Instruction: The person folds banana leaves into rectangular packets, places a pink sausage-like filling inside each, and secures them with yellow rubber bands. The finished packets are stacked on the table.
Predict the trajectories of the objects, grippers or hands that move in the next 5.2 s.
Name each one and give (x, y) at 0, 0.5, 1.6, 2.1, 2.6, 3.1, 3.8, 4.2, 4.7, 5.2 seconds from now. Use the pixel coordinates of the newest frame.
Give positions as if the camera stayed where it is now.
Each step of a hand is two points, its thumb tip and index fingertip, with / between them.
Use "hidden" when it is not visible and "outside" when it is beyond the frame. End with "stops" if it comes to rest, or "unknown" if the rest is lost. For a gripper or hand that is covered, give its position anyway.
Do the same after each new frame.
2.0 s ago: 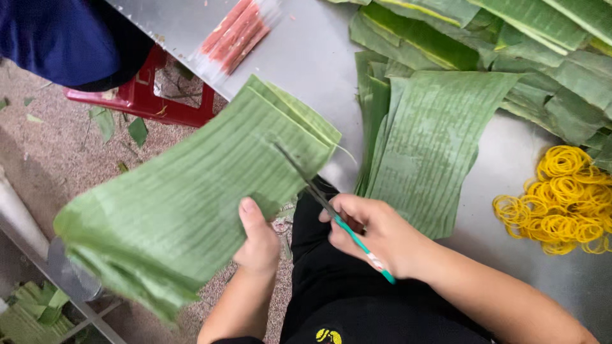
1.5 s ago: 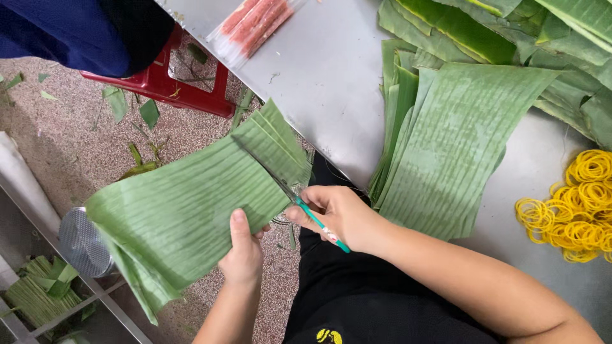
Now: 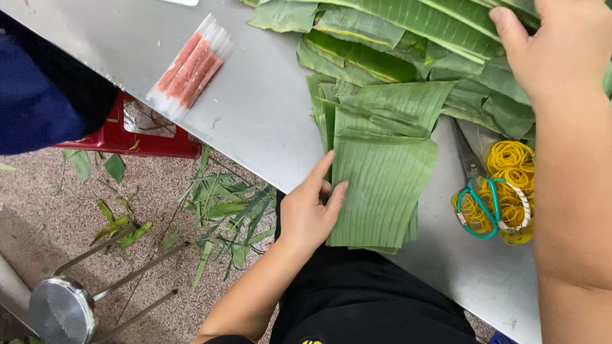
banana leaf with yellow blemish: hidden (544, 6) (379, 117) (188, 187) (314, 137) (279, 143) (415, 161) (404, 134) (319, 151) (48, 228)
torn banana leaf sheet: hidden hidden hidden (387, 143) (370, 143) stops
left hand: (344, 188)/(330, 155) (372, 185)/(375, 163) (316, 198)/(330, 218) (243, 190)/(247, 183) (292, 181)/(330, 165) (275, 172)/(281, 156) (316, 173)/(338, 176) (365, 210)/(366, 186) (319, 175)/(330, 161) (18, 245)/outside
right hand: (511, 27)/(531, 5) (518, 19)/(551, 6) (413, 146)/(414, 121) (393, 166)/(424, 124) (429, 176)/(420, 160) (530, 133)/(513, 139) (418, 197)/(406, 202) (409, 173)/(402, 148) (374, 218)/(381, 231) (365, 166)/(356, 172)

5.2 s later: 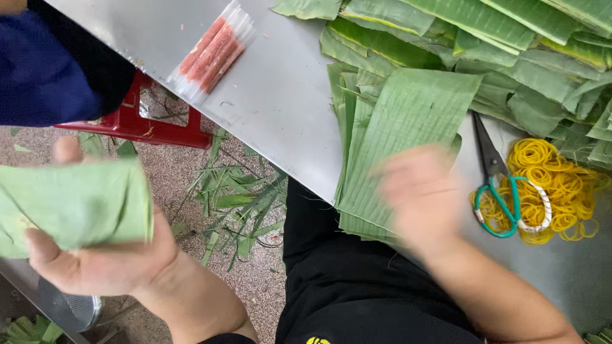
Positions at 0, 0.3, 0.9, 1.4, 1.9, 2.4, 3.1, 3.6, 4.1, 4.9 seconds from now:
banana leaf with yellow blemish: (76, 205) (112, 200) (325, 151) (384, 228) (394, 244) (413, 151) (397, 154) (404, 160) stops
bunch of wrapped pink sausages: (211, 54) (211, 54) (211, 54) (211, 54) (211, 54) (215, 50) (275, 92) (278, 108) stops
left hand: (47, 220)/(27, 163) (149, 203)/(142, 159) (336, 175)/(343, 172) (369, 192)/(397, 182) (402, 246)/(402, 236) (251, 82)/(235, 53) (275, 111)/(267, 96) (374, 199)/(377, 173) (366, 193)/(355, 200) (385, 196)/(390, 174)
right hand: (392, 163)/(382, 169) (421, 171)/(443, 132) (431, 154)/(457, 114) (394, 248)/(387, 229) (391, 230)/(410, 219) (407, 196)/(391, 180) (385, 206)/(368, 189) (403, 215)/(396, 180) (415, 195)/(430, 202) (408, 195)/(409, 173)

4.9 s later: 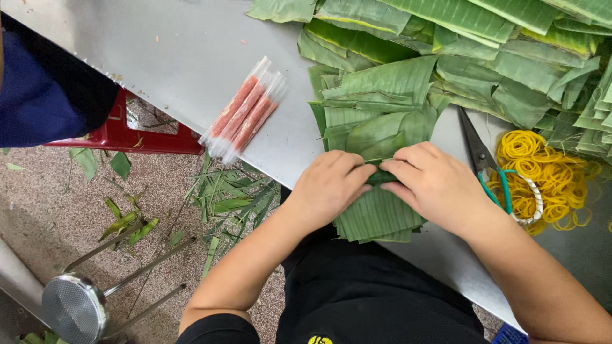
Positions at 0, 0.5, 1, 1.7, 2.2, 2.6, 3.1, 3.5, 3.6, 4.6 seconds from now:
rolled banana leaf packet: (377, 172) (369, 153) (379, 189) (377, 188) (373, 167) (371, 150) (367, 123) (357, 162) (358, 172) (379, 205)
left hand: (366, 190)/(368, 168) (370, 246)/(371, 221) (363, 201)/(371, 189) (369, 199)/(368, 183) (366, 181)/(362, 165) (363, 168)/(362, 146) (359, 141)/(359, 106) (369, 185)/(365, 142) (366, 189)/(361, 144) (375, 228)/(373, 167)
right hand: (389, 187)/(388, 165) (391, 168)/(384, 148) (389, 205)/(384, 188) (381, 201)/(380, 180) (382, 181)/(382, 157) (382, 166)/(380, 140) (381, 140)/(378, 109) (372, 202)/(374, 155) (377, 220)/(376, 168) (377, 246)/(372, 194)

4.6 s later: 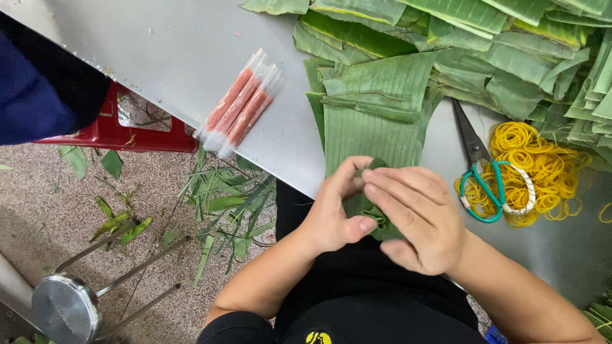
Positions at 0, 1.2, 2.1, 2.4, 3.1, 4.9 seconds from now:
rolled banana leaf packet: (379, 201) (389, 213) (383, 214) (382, 214) (387, 221) (364, 224)
yellow rubber band: hidden hidden hidden hidden (404, 199) (365, 224)
left hand: (375, 224)/(372, 164) (375, 235)/(400, 184) (388, 256)/(375, 170) (388, 259)/(371, 172) (376, 248)/(375, 178) (349, 269)/(376, 183)
right hand: (377, 242)/(372, 189) (406, 200)/(394, 191) (510, 145)/(519, 145) (540, 157)/(541, 157) (402, 214)/(395, 215) (397, 185)/(382, 192)

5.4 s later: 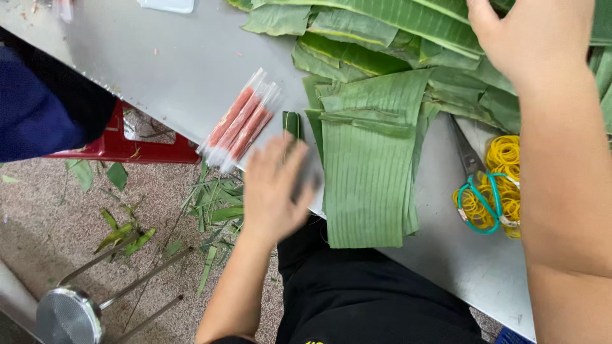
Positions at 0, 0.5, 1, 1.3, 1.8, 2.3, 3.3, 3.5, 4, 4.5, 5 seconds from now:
large glossy banana leaf: hidden (542, 22) (428, 100) (410, 112) (268, 119) (371, 113) (326, 146) (215, 153) (365, 161) (130, 148) (129, 171)
left hand: (310, 179)/(301, 143) (371, 246)/(379, 189) (317, 139)/(324, 125) (309, 142)/(323, 132) (274, 145)/(271, 128) (315, 165)/(323, 148) (309, 172)/(317, 155) (213, 158)/(228, 142) (343, 196)/(352, 174) (205, 171)/(219, 171) (144, 200)/(141, 195)

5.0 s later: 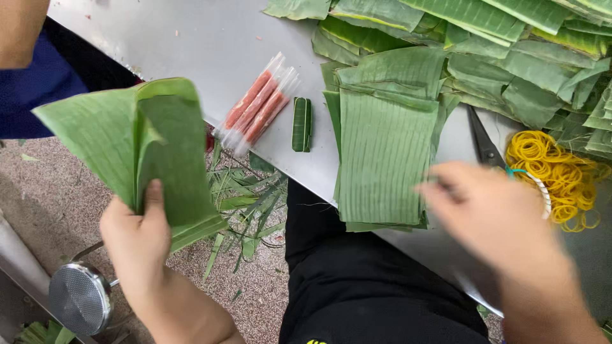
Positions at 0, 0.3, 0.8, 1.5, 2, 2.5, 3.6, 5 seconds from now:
green-handled scissors: (491, 161) (496, 165) (552, 160) (307, 216) (273, 218) (346, 217) (523, 171) (523, 171)
large glossy banana leaf: (143, 153) (198, 75) (302, 37) (179, 200) (176, 240) (155, 234) (396, 174) (396, 174)
narrow banana leaf strip: hidden hidden hidden (313, 101) (313, 101) (313, 101) (344, 102) (362, 134)
left hand: (156, 183)/(154, 179) (217, 110)/(218, 89) outside (238, 196)/(226, 184) (232, 227)/(253, 228) (235, 251)/(223, 215) (325, 155)/(329, 136) (347, 154)/(388, 157)
right hand: (422, 192)/(434, 181) (498, 202)/(529, 177) (553, 189)/(585, 180) (328, 253)/(309, 224) (277, 230)/(290, 241) (332, 224)/(331, 219) (377, 159)/(368, 119) outside

